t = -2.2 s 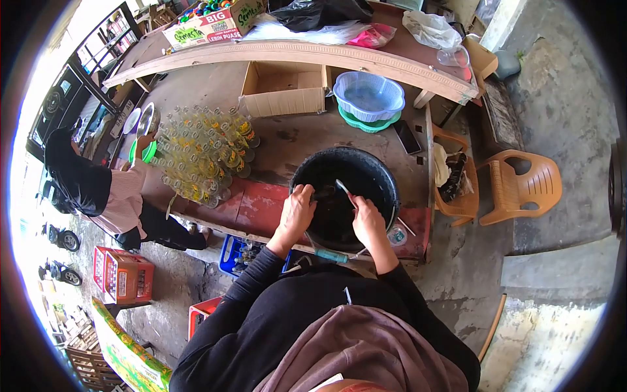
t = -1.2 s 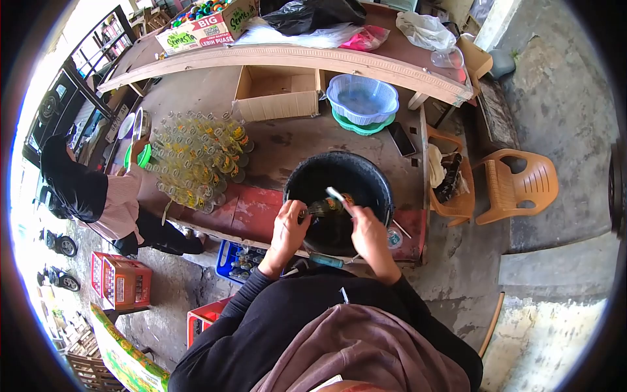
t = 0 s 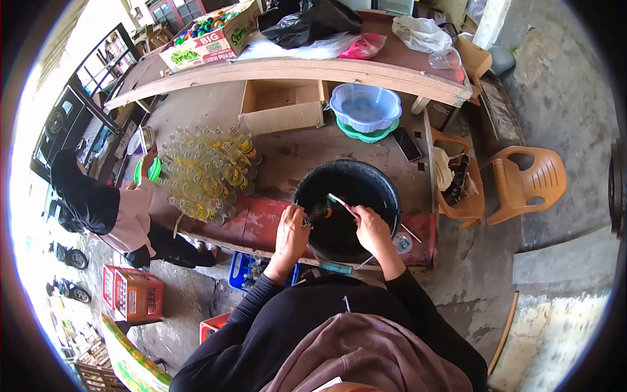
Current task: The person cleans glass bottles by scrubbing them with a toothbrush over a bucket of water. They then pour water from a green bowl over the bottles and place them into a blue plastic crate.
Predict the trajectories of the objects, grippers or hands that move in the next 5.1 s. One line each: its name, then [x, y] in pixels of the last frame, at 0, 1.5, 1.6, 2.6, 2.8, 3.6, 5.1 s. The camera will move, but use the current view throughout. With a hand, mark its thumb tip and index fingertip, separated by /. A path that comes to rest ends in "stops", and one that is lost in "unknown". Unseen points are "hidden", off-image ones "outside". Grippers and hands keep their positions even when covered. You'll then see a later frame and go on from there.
pink and white toothbrush: [347, 207] [339, 214] [330, 218] [341, 207] [349, 205] [341, 208] [342, 222]
glass bottle with yellow label: [318, 213] [318, 215] [320, 212] [313, 214] [306, 217] [309, 218] [331, 201]
left hand: [308, 223]/[304, 211] [309, 219]/[308, 206] [310, 220]/[308, 207] [300, 218]/[291, 211] [294, 229]/[287, 223] [303, 233]/[300, 228] [338, 183]/[330, 177]
right hand: [355, 218]/[351, 209] [350, 225]/[346, 216] [343, 227]/[340, 218] [353, 218]/[349, 208] [356, 216]/[353, 206] [354, 215]/[347, 205] [355, 217]/[351, 214]

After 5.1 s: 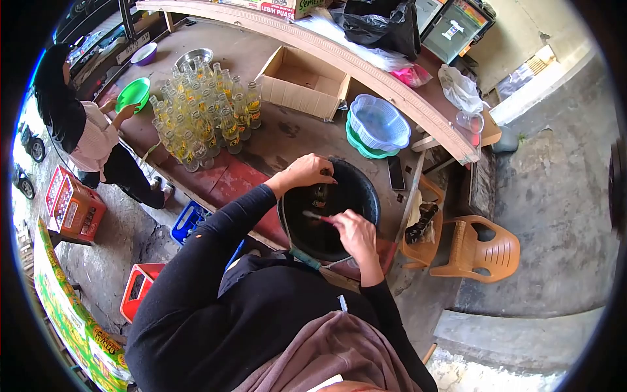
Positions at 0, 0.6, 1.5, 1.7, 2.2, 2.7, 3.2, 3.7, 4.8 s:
pink and white toothbrush: [324, 219] [329, 217] [346, 204] [351, 200] [337, 206] [342, 208] [337, 203] [329, 209] [340, 211]
glass bottle with yellow label: [320, 194] [325, 200] [327, 186] [327, 188] [325, 196] [312, 201] [303, 201] [310, 199] [319, 206]
left hand: [334, 181]/[328, 171] [335, 184]/[322, 174] [321, 183]/[330, 178] [320, 182]/[327, 178] [320, 194]/[325, 182] [291, 201]/[290, 192] [281, 210]/[286, 206] [301, 195]/[301, 181] [314, 184]/[323, 171]
right hand: [338, 218]/[336, 214] [344, 214]/[341, 209] [359, 209]/[359, 207] [365, 209]/[364, 208] [342, 219]/[346, 213] [342, 220]/[344, 211] [341, 214]/[342, 208] [336, 220]/[335, 214] [345, 221]/[345, 214]

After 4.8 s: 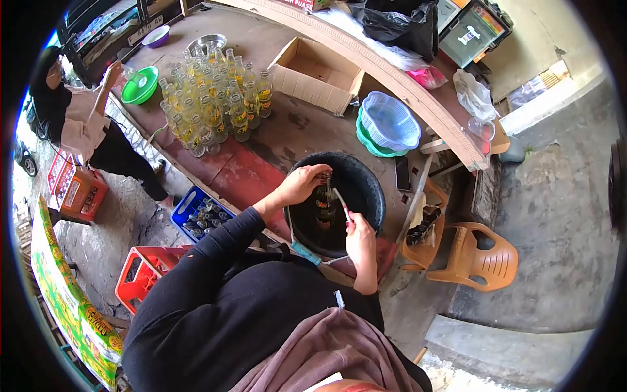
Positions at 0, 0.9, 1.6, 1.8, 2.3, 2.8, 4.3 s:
pink and white toothbrush: [345, 208] [348, 211] [334, 214] [339, 209] [322, 197] [328, 196] [345, 209]
glass bottle with yellow label: [324, 201] [323, 199] [330, 197] [318, 192] [308, 190] [310, 189] [306, 192]
left hand: [321, 178]/[331, 166] [328, 182]/[323, 172] [316, 185]/[306, 181] [305, 191]/[299, 184] [293, 195]/[291, 190] [301, 178]/[297, 170] [290, 196]/[293, 176]
right hand: [350, 218]/[350, 211] [353, 228]/[352, 218] [344, 230]/[345, 219] [344, 222]/[345, 213] [332, 212]/[334, 205] [335, 212]/[338, 204] [353, 216]/[352, 209]

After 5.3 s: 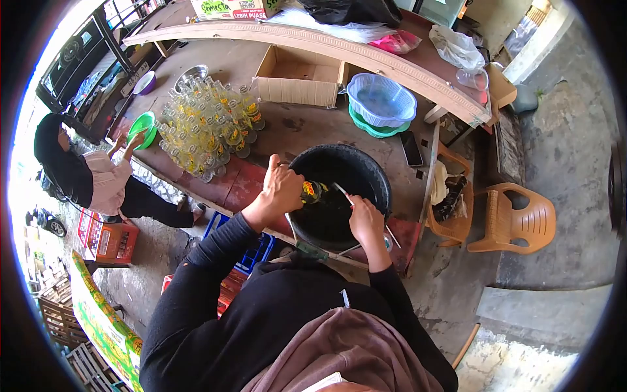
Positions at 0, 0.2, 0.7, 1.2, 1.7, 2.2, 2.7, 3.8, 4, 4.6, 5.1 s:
pink and white toothbrush: [347, 195] [340, 193] [334, 194] [356, 186] [337, 193] [342, 183] [343, 192] [333, 187] [356, 185] [383, 158] [372, 160]
glass bottle with yellow label: [308, 191] [305, 188] [295, 192] [298, 189] [297, 194] [298, 190] [299, 186] [299, 184] [298, 184] [321, 178] [343, 181]
left hand: [299, 199]/[294, 186] [300, 200]/[290, 186] [287, 202]/[281, 187] [289, 200]/[280, 185] [288, 210]/[286, 185] [287, 204]/[287, 179] [288, 200]/[288, 175] [288, 199]/[288, 173] [287, 200]/[287, 173] [307, 196]/[304, 166] [335, 201]/[339, 171]
right hand: [353, 203]/[351, 194] [353, 208]/[349, 196] [348, 210]/[345, 200] [362, 201]/[359, 190] [352, 209]/[348, 197] [346, 204]/[345, 191] [348, 212]/[349, 200] [343, 203]/[343, 197] [359, 199]/[359, 194] [373, 175]/[381, 167] [351, 175]/[356, 167]

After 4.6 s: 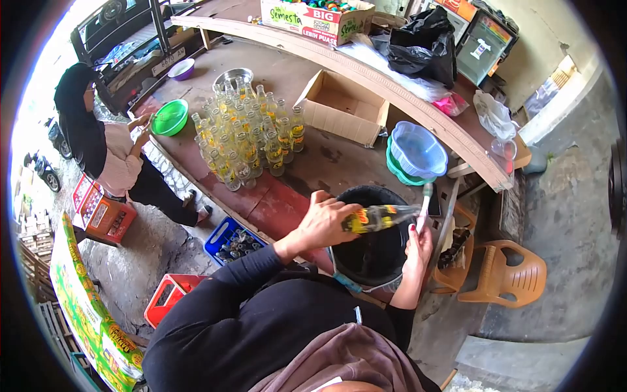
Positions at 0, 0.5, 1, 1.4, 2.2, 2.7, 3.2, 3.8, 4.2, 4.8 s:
pink and white toothbrush: [423, 209] [417, 210] [391, 210] [386, 238] [387, 231] [383, 228] [363, 228] [372, 227] [359, 229] [372, 232]
glass bottle with yellow label: [372, 219] [385, 223] [359, 231] [363, 235] [348, 225] [347, 225] [344, 223] [347, 218] [348, 218] [350, 225]
left hand: [356, 232]/[359, 205] [373, 239]/[381, 213] [359, 220]/[361, 211] [347, 230]/[351, 219] [325, 239]/[329, 235] [322, 242]/[334, 236] [336, 226]/[334, 216] [339, 219]/[332, 211] [344, 210]/[334, 208] [340, 213]/[329, 212]
right hand: [413, 223]/[419, 216] [397, 220]/[401, 213] [392, 222]/[393, 213] [392, 242]/[391, 236] [391, 238]/[390, 228] [386, 237]/[384, 226] [371, 242]/[369, 229] [375, 241]/[375, 229] [366, 247]/[366, 232] [372, 247]/[374, 233]

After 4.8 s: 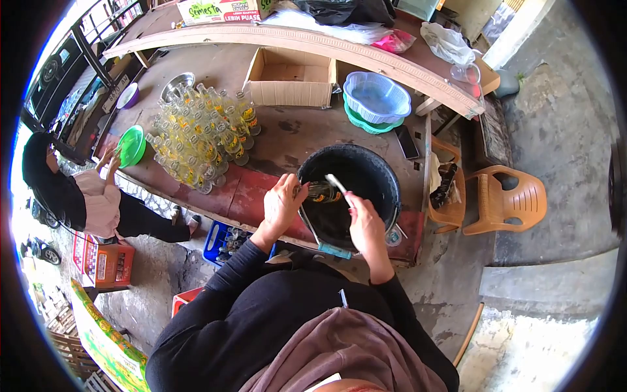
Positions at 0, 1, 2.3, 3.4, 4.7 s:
pink and white toothbrush: [345, 193] [337, 199] [345, 204] [348, 194] [372, 184]
glass bottle with yellow label: [320, 192] [321, 205] [320, 202] [329, 193] [344, 185]
left hand: [306, 183]/[295, 186] [299, 215]/[309, 213] [308, 188]/[298, 192] [340, 159]/[341, 152] [337, 166]/[339, 157]
right hand: [349, 208]/[347, 193] [348, 213]/[342, 201] [353, 219]/[348, 204] [362, 203]/[357, 194] [377, 194]/[375, 184]

